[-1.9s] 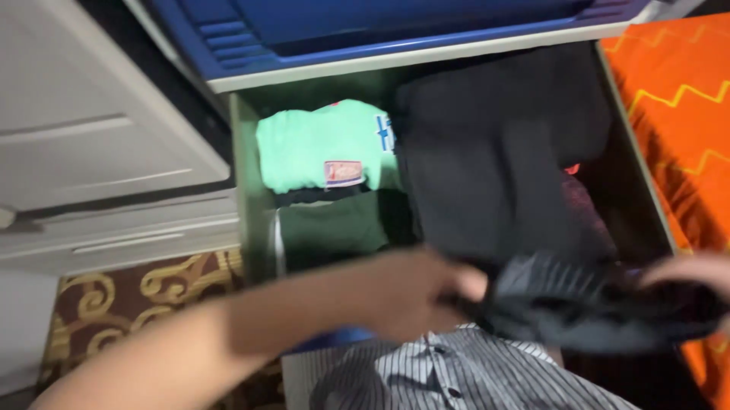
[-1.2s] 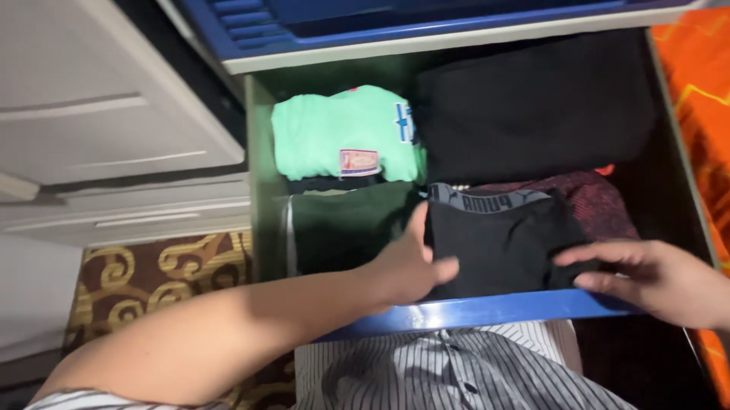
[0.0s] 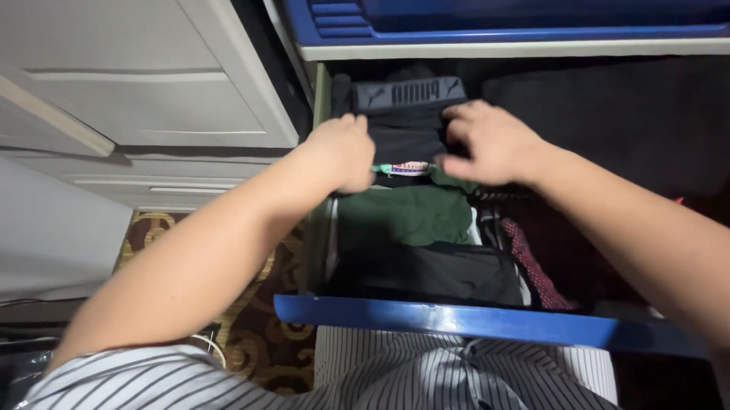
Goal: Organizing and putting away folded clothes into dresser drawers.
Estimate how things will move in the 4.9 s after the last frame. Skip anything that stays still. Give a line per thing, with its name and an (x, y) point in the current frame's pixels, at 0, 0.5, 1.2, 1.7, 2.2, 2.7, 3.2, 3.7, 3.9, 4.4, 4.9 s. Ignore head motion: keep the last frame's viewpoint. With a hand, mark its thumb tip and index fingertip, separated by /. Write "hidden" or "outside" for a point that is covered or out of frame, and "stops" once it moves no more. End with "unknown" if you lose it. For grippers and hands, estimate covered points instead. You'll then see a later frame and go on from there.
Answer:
black Puma boxer briefs: (401, 123) (388, 93) (375, 98) (375, 98) (375, 98) (375, 98) hidden hidden hidden hidden hidden
thin black shorts: (428, 273) (428, 273) (454, 197) (548, 204) (620, 219) stops
green boxer briefs with dark waistband: (401, 216) (401, 216) hidden hidden (400, 203) (401, 152) (409, 102) (396, 97) stops
light gray folded garment: hidden hidden (392, 253) (392, 253) (392, 253) (392, 253) (392, 253) (397, 240) (387, 224) (402, 215) (393, 221)
left hand: (366, 166)/(354, 144) (367, 135)/(358, 92) (423, 182)/(426, 185) (566, 121)/(546, 143) (355, 197)/(359, 181) (359, 163)/(369, 154) (359, 149)/(373, 95) (365, 256)/(391, 212) (366, 236)/(385, 216) (361, 237)/(376, 178) (350, 223)/(360, 173)
right hand: (452, 159)/(453, 138) (394, 185)/(404, 137) (483, 144)/(455, 144) (610, 203)/(580, 165) (472, 212)/(468, 190) (463, 171)/(445, 147) (434, 187)/(425, 163) (419, 253)/(404, 231) (424, 226)/(399, 213) (418, 213)/(401, 189) (436, 266)/(416, 192)

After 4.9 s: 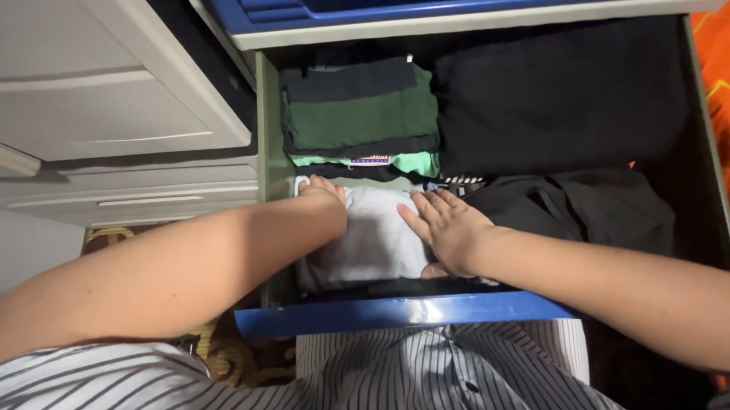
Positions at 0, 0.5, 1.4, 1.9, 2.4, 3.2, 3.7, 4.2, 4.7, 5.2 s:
light gray folded garment: (371, 237) (369, 233) (400, 254) stops
large folded black garment: (561, 100) (561, 100) (569, 84) (567, 100) (559, 101) (586, 87) (584, 74) (598, 77) (578, 81) (581, 71)
left hand: (331, 235)/(336, 183) (357, 247)/(351, 187) (515, 138)/(501, 87) (495, 116)/(515, 91) (479, 160)/(509, 104) (478, 138)/(519, 94) (482, 141)/(525, 79) (485, 129)/(527, 76) (511, 165)/(570, 139) (502, 119)/(593, 105)
right hand: (419, 274)/(393, 201) (384, 246)/(390, 188) (593, 97)/(597, 58) (573, 162)/(555, 113) (572, 168)/(554, 111) (534, 174)/(525, 149) (537, 144)/(542, 144) (489, 200)/(518, 185) (552, 251)/(509, 195) (538, 234)/(498, 181)

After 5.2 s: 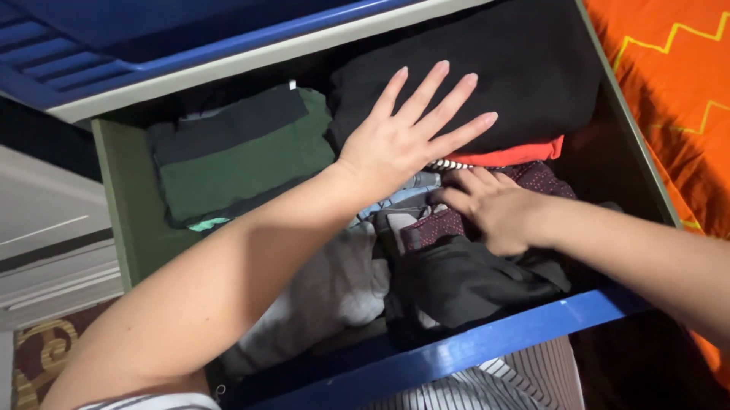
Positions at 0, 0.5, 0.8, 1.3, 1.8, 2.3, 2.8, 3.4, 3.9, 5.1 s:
large folded black garment: (468, 82) (477, 86) (480, 84) (479, 80) (485, 82) (480, 84) (490, 69) (491, 69) (498, 74) (495, 94)
left hand: (418, 133)/(493, 111) (430, 125)/(483, 98) (420, 122)/(486, 91) (415, 120)/(485, 90) (442, 160)/(475, 161) (425, 183)/(458, 163) (408, 167)/(422, 155) (412, 149)/(428, 139) (420, 160)/(431, 150) (404, 208)/(412, 189)
right hand: (483, 239)/(439, 190) (459, 234)/(442, 189) (467, 243)/(443, 201) (503, 258)/(447, 212) (501, 258)/(451, 211) (496, 258)/(449, 206) (500, 257)/(451, 212) (499, 260)/(449, 207) (489, 238)/(464, 205) (456, 224)/(449, 171)

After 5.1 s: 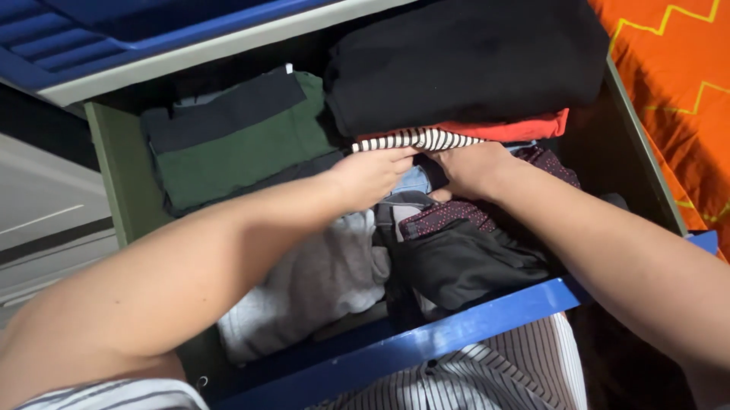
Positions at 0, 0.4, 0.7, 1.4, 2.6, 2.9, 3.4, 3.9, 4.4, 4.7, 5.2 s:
thin black shorts: (473, 262) (473, 262) (473, 262) (473, 262) (511, 218) (472, 218) (483, 216) (480, 202) (494, 185) (481, 193) (505, 185)
large folded black garment: (468, 66) (459, 79) (452, 87) (496, 71) (475, 86) stops
dark gray folded jeans: (390, 222) (390, 222) (390, 222) (390, 222) (390, 222) (390, 222) (390, 222) (390, 222) (400, 282) (419, 265) (424, 229)
left hand: (382, 192)/(390, 171) (364, 192)/(389, 167) (355, 212)/(360, 199) (410, 77)/(455, 32) (461, 256)/(442, 212) (456, 202)/(444, 180) (418, 289)/(451, 270) (418, 238)/(438, 226) (425, 270)/(441, 250) (439, 243)/(432, 242) (450, 181)/(449, 176)
right hand: (436, 204)/(425, 151) (425, 205)/(424, 146) (415, 191)/(424, 165) (524, 136)/(518, 132) (568, 200)/(553, 190) (515, 214)/(510, 209) (582, 186)/(562, 141) (483, 286)/(469, 237) (505, 221)/(492, 197) (467, 278)/(483, 216) (481, 256)/(478, 169)

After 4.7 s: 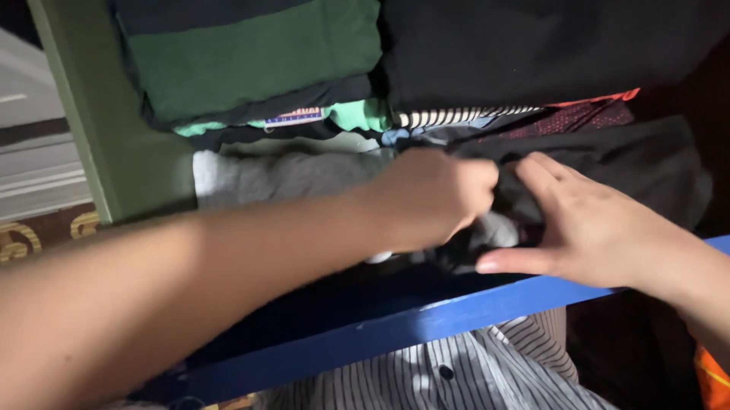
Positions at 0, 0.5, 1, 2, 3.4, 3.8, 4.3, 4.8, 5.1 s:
thin black shorts: (605, 171) (641, 161) hidden hidden (536, 226) (544, 238) (521, 230) (539, 229) (548, 224)
dark gray folded jeans: (468, 245) (484, 204) (571, 120) (569, 160) (442, 168) (472, 167) (425, 177) stops
left hand: (466, 219)/(458, 217) (495, 152)/(493, 145) (383, 223)/(382, 212) (489, 206)/(465, 202) (469, 177)/(433, 172) (476, 207)/(460, 171) (456, 171)/(413, 184) (457, 168)/(406, 188) (463, 163)/(428, 188)
right hand: (494, 259)/(517, 195) (508, 237)/(521, 142) (605, 163)/(670, 74) (604, 196)/(634, 143) (549, 177)/(591, 120) (545, 170)/(576, 127) (532, 168)/(575, 135) (538, 169)/(562, 140) (571, 135)/(597, 141)

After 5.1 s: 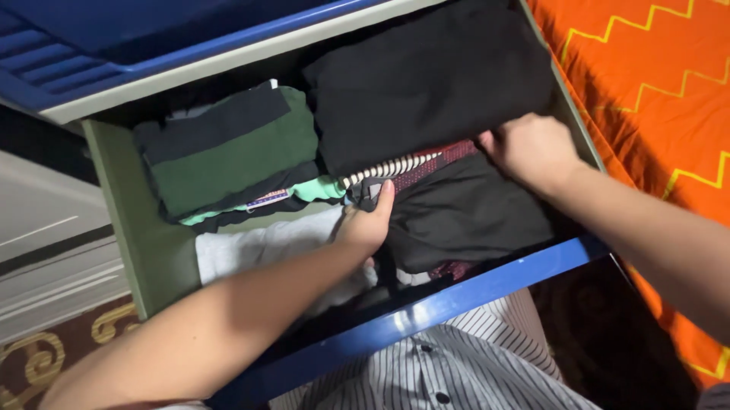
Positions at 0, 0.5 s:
left hand: (391, 178)/(375, 206) (429, 245)/(429, 228)
right hand: (479, 140)/(504, 142) (491, 230)/(468, 185)

